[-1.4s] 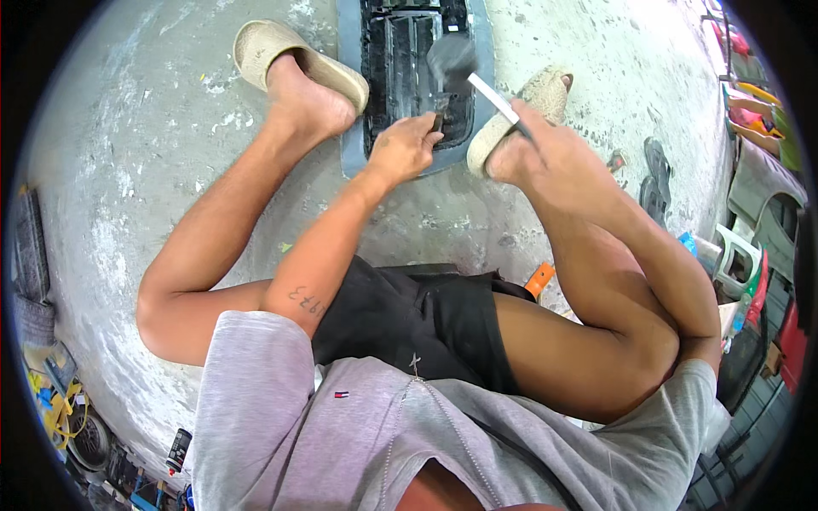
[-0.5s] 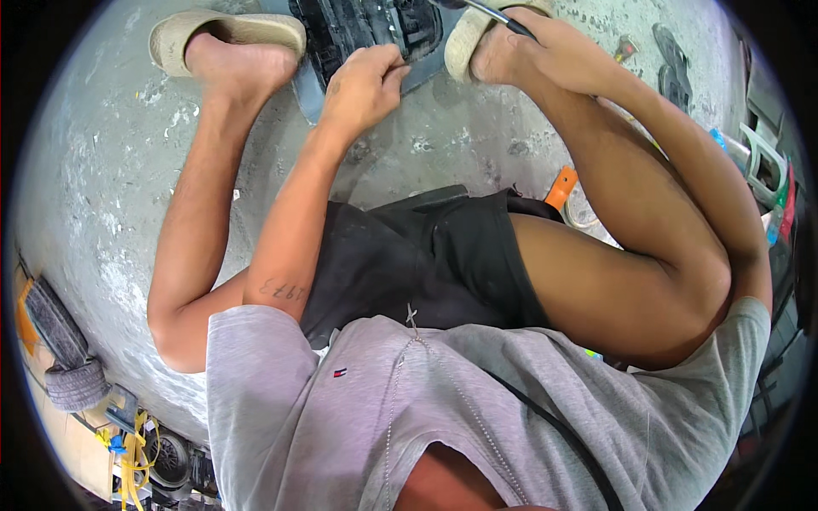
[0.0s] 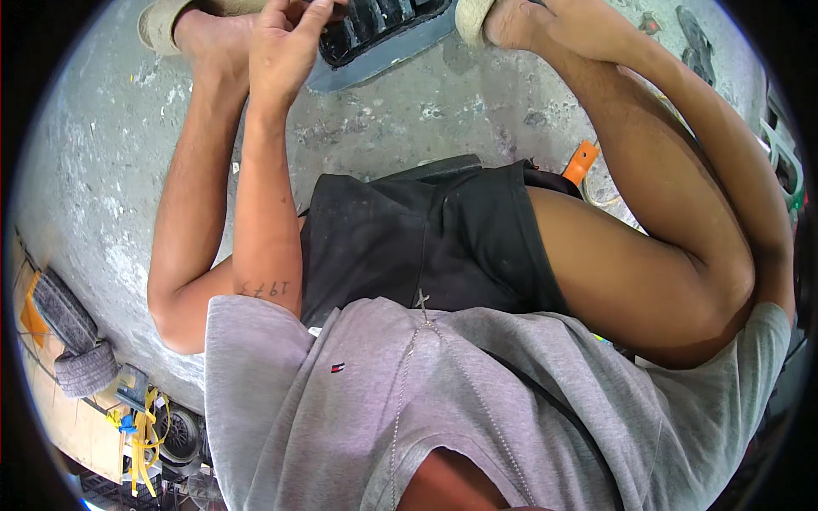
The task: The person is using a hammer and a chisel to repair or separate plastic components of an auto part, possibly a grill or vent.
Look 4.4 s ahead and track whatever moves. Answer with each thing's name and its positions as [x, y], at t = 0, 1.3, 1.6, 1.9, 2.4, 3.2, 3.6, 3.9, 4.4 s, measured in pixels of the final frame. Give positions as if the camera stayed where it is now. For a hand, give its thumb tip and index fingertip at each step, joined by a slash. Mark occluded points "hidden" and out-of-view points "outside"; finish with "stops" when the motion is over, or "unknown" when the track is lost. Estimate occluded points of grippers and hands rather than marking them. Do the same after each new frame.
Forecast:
rubber mallet with metal handle: [537, 3] outside outside outside outside outside outside outside outside
flat metal chisel: [307, 4] [323, 33] [325, 29] [330, 14] [345, 3] [326, 25] [326, 34] [340, 48] [339, 44]
left hand: outside [337, 38]/[336, 46] [340, 36]/[340, 44] [356, 30]/[339, 29] [364, 24]/[344, 15] [350, 36]/[338, 42] [347, 43]/[335, 45] [355, 52]/[343, 54] [354, 46]/[347, 48]
right hand: [546, 13]/outside [547, 10]/outside [550, 10]/outside [540, 3]/outside outside outside outside outside [594, 55]/outside

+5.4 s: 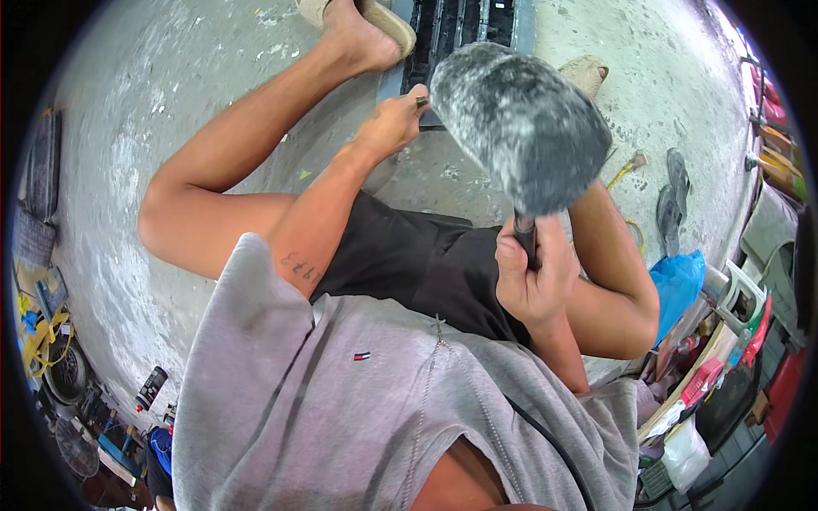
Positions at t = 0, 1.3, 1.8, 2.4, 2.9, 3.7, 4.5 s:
rubber mallet with metal handle: [523, 166] [465, 154] [511, 151] [483, 158] [476, 152] [486, 131] [569, 157]
flat metal chisel: [422, 101] hidden [371, 101] [376, 102] [378, 104] [377, 114] [433, 82]
left hand: [419, 96]/[418, 91] [430, 121]/[431, 108] [400, 108]/[394, 105] [400, 106]/[401, 105] [405, 105]/[402, 107] [399, 111]/[394, 113] [439, 78]/[435, 80]
right hand: [493, 239]/[518, 194] [462, 214]/[477, 183] [486, 185]/[490, 168] [466, 191]/[467, 178] [461, 187]/[461, 175] [462, 141]/[481, 129] [558, 175]/[550, 161]

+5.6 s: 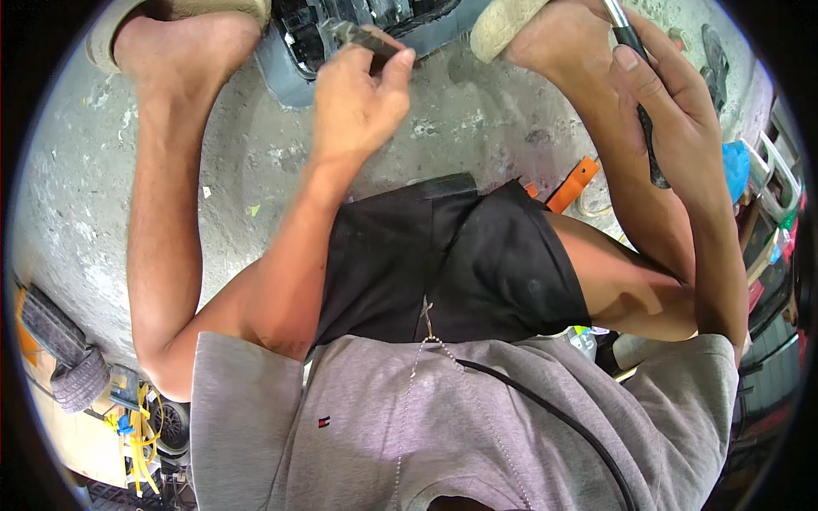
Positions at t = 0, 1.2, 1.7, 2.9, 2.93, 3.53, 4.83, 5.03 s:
rubber mallet with metal handle: [620, 23] [600, 22] [589, 7] outside outside hidden [577, 25] [588, 34]
flat metal chisel: [371, 42] [364, 20] [368, 13] outside outside outside [329, 32] [352, 45]
left hand: [407, 58]/[398, 56] [382, 20]/[375, 27] [385, 16]/[376, 22] [408, 18]/[398, 10] [409, 19]/[401, 11] [412, 12]/[400, 2] [378, 25]/[373, 31] [399, 27]/[393, 36]
right hand: [634, 48]/[597, 11] [596, 31]/[574, 10] [594, 27]/[575, 10] [595, 28]/outside [606, 25]/outside unknown

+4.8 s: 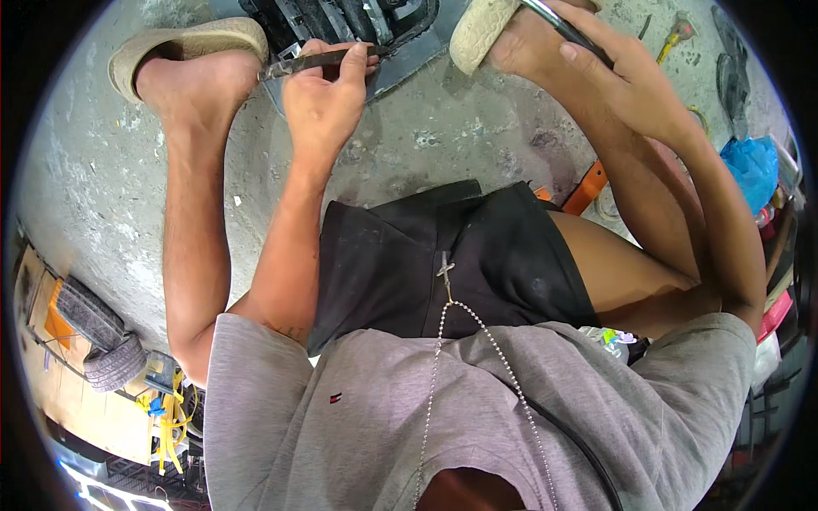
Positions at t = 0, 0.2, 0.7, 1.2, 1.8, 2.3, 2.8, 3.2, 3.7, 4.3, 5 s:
rubber mallet with metal handle: [552, 18] [566, 25] [571, 34] [572, 34] [574, 37] [571, 35] [574, 40] [575, 39] [574, 42] [577, 44] [582, 40]
flat metal chisel: [322, 59] [341, 70] [332, 71] [338, 67] [328, 68] [422, 93] [375, 45] [401, 59] [411, 48] [425, 58] [406, 23]
left hand: [364, 47]/[363, 52] [380, 48]/[379, 56] [366, 55]/[359, 60] [377, 45]/[378, 49] [366, 48]/[367, 59] [459, 77]/[459, 91] [379, 64]/[370, 61] [403, 70]/[403, 47] [395, 61]/[389, 51] [432, 52]/[424, 70] [386, 5]/[390, 13]

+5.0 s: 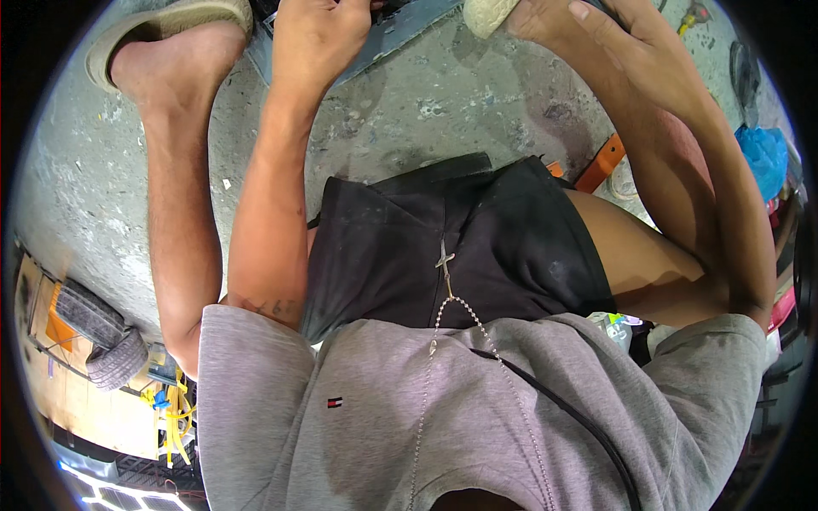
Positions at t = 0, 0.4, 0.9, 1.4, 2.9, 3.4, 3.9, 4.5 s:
rubber mallet with metal handle: [598, 6] outside hidden hidden outside outside outside outside
flat metal chisel: outside outside outside outside [332, 48] [385, 42] [394, 9] [419, 110]
left hand: outside outside outside outside [339, 26]/[355, 27] [398, 38]/[411, 41] [402, 17]/[391, 13] [429, 119]/[408, 119]

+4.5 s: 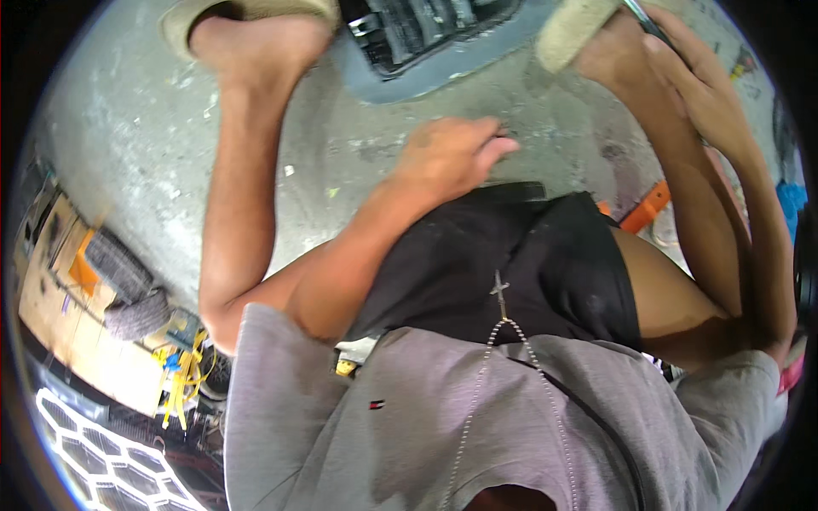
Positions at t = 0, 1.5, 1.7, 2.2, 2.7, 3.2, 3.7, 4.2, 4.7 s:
rubber mallet with metal handle: [643, 20] [669, 30] [654, 12] [651, 3] [656, 22] [664, 35] [667, 37] [663, 28] [704, 49]
flat metal chisel: [502, 133] [350, 41] [357, 39] [374, 34] [393, 29] [413, 23] [402, 33] [453, 31] outside
left hand: [511, 143]/[491, 139] [357, 34]/[369, 41] [300, 8]/[324, 10] [309, 2]/[331, 7] [420, 22]/[421, 30] [458, 26]/[460, 32] [452, 32]/[453, 32] [472, 32]/[468, 25] [490, 23]/[480, 16]
right hand: [654, 36]/[632, 4] [676, 54]/[660, 30] [666, 41]/[652, 12] [665, 42]/[650, 18] [660, 36]/[651, 38] [660, 38]/[646, 33] [660, 38]/[645, 31] [652, 29]/[635, 19] [694, 183]/[715, 101]

